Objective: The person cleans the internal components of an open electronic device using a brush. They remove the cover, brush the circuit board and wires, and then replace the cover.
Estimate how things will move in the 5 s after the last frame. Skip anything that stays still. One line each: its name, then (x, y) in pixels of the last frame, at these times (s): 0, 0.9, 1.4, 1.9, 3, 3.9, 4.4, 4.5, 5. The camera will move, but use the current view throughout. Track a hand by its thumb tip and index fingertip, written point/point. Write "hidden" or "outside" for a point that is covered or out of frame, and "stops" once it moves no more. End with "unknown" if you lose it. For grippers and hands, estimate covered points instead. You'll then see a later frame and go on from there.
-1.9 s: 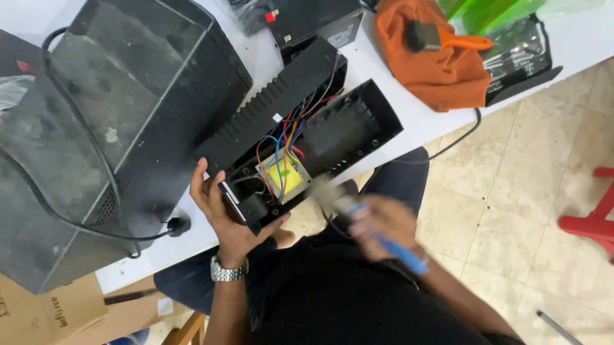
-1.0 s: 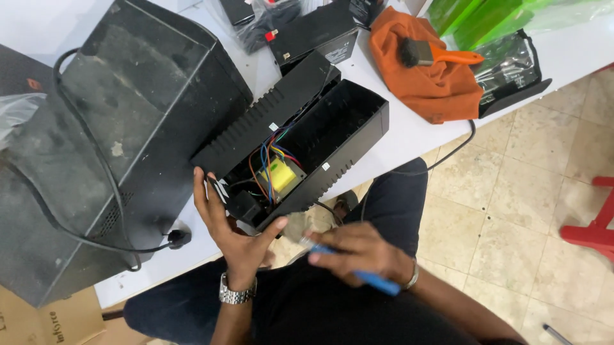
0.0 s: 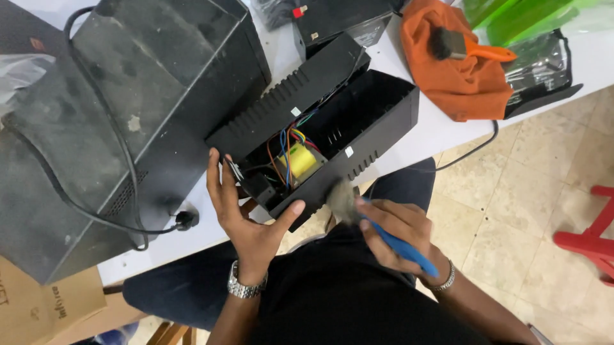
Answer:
blue-handled brush: (382, 232) (375, 259) (379, 244) (392, 234) (432, 203) (411, 202) (409, 196) (403, 196) (396, 214)
right hand: (365, 221)/(358, 207) (363, 255)/(355, 242) (370, 235)/(361, 224) (378, 223)/(368, 208) (421, 179)/(406, 176) (401, 181)/(390, 178) (398, 179)/(386, 171) (394, 179)/(382, 174) (378, 194)/(384, 186)

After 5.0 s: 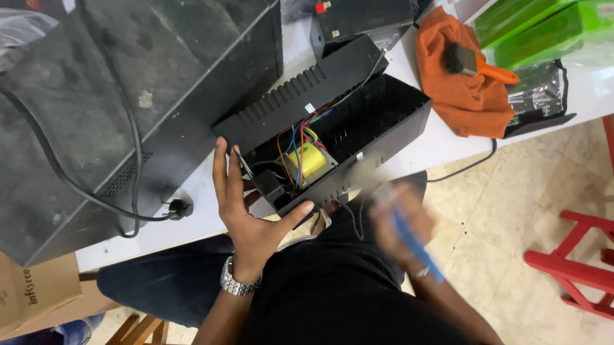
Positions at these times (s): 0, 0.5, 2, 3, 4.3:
blue-handled brush: (396, 220) (377, 230) (358, 155) (407, 62) (492, 137)
black UPS base with yellow transformer: (341, 149) (337, 156) (299, 144) (366, 191) (366, 191)
black vented UPS cover: (300, 96) (300, 99) (293, 101) (310, 103) (345, 127)
left hand: (311, 201)/(235, 148) (308, 208)/(233, 152) (296, 213)/(238, 164) (233, 142)/(244, 154) (291, 204)/(229, 175)
right hand: (381, 199)/(387, 192) (382, 244)/(376, 244) (342, 168)/(329, 158) (378, 59)/(421, 89) (456, 118)/(462, 93)

